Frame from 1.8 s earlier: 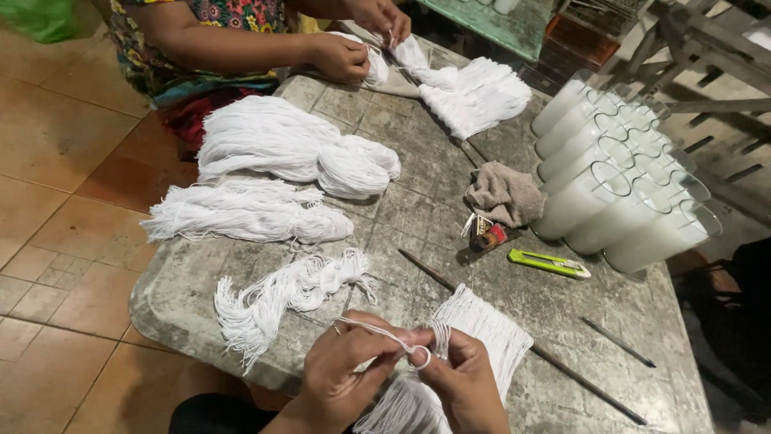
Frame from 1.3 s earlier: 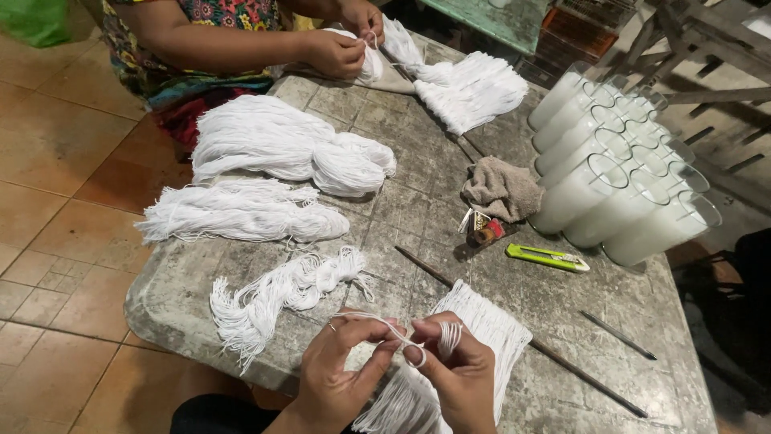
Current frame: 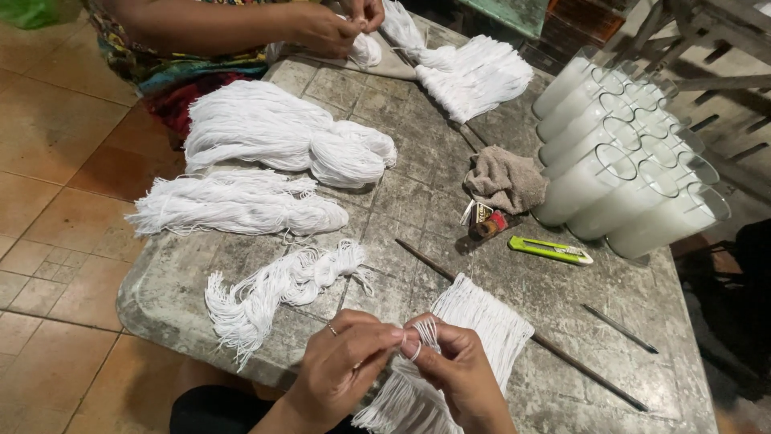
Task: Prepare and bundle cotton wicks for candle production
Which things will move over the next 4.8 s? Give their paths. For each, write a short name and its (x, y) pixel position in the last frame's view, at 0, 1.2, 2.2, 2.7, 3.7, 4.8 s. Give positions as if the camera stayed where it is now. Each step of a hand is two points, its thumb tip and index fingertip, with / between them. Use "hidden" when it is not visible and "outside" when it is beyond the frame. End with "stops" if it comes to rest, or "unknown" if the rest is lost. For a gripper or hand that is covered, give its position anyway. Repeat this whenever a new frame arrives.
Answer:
small bunch of looped white cotton wicks: (425, 336) (428, 330) (425, 333) (415, 326) (406, 329) (415, 328)
left hand: (400, 345)/(395, 333) (396, 334)/(400, 324) (375, 323)/(381, 329) (389, 330)/(384, 341) (392, 336)/(379, 345) (411, 333)/(419, 321)
right hand: (404, 345)/(401, 349) (405, 340)/(412, 338) (407, 339)/(405, 337) (390, 341)/(396, 339) (414, 328)/(406, 323) (425, 314)/(399, 304)

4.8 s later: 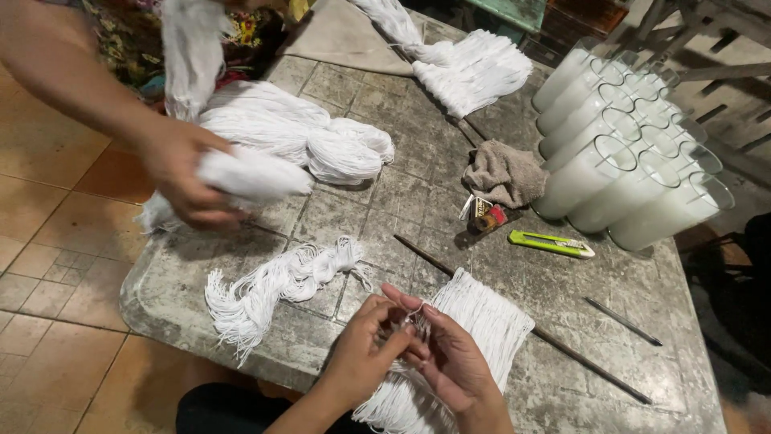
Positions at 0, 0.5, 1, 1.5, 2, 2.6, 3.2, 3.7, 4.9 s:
small bunch of looped white cotton wicks: (414, 323) (430, 325) (424, 322) (441, 330) (415, 276) (400, 262) (409, 270) (410, 293) (418, 271)
left hand: (411, 328)/(418, 316) (397, 332)/(405, 343) (399, 348)/(393, 351) (373, 340)/(372, 365) (353, 275)/(355, 266) (350, 285)/(353, 280) (356, 289)/(359, 279) (336, 279)/(343, 264) (361, 298)/(366, 283)
right hand: (424, 309)/(398, 299) (442, 300)/(430, 291) (456, 297)/(448, 294) (559, 288)/(553, 291) (391, 289)/(388, 282) (378, 263)/(374, 267) (384, 272)/(387, 281) (390, 309)/(400, 318) (394, 278)/(400, 286)

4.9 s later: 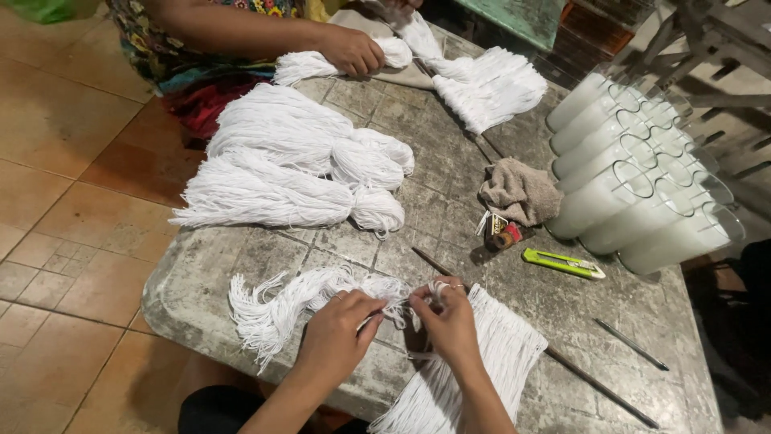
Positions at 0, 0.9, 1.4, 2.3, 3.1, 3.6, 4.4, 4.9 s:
small bunch of looped white cotton wicks: (436, 293) (470, 348) (536, 323) (424, 336) (432, 335) (432, 330) (519, 315) (531, 322)
single white cotton wick strand: (407, 307) (441, 358) (447, 343) (402, 335) (401, 348) (403, 349) (434, 322) (425, 315)
left hand: (380, 318)/(385, 303) (427, 360)/(447, 324) (350, 329)/(363, 323) (395, 341)/(403, 336) (406, 356)/(409, 356) (403, 354)/(407, 351) (382, 344)/(399, 354) (351, 319)/(354, 319)
right hand: (412, 298)/(417, 307) (445, 374)/(454, 375) (515, 332)/(516, 322) (396, 346)/(397, 349) (407, 343)/(403, 342) (412, 335)/(402, 345) (486, 307)/(490, 304) (504, 310)/(507, 306)

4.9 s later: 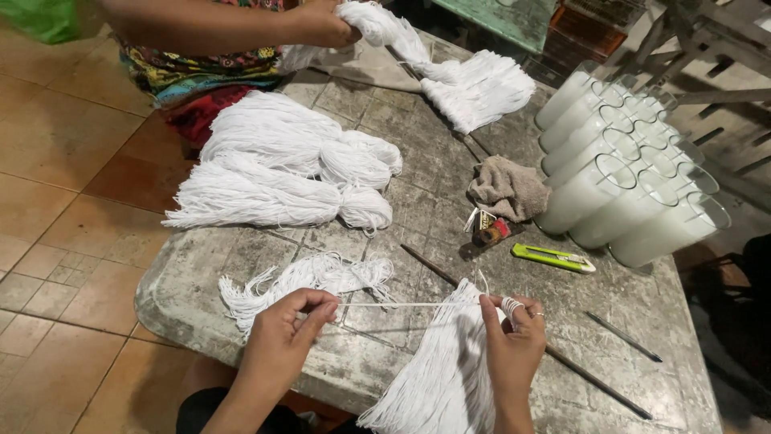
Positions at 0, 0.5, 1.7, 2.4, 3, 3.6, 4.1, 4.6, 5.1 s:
small bunch of looped white cotton wicks: (512, 310) (424, 317) (439, 323) (427, 328) (422, 329) (430, 324) (410, 332) stops
single white cotton wick strand: (407, 305) (387, 327) (412, 336) (404, 331) (390, 334) (391, 332) hidden hidden hidden
left hand: (333, 308)/(337, 309) (377, 327)/(375, 329) (405, 380)/(398, 383) (392, 332)/(403, 328) (378, 318)/(383, 326) (378, 322)/(376, 335) (389, 325)/(389, 318) (400, 341)/(399, 344) (412, 348)/(408, 333)
right hand: (486, 299)/(489, 295) (398, 330)/(397, 311) (410, 331)/(410, 326) (407, 337)/(404, 328) (402, 338)/(403, 338) (408, 335)/(398, 329) (395, 342)/(381, 339) (451, 310)/(402, 281) (439, 316)/(400, 294)

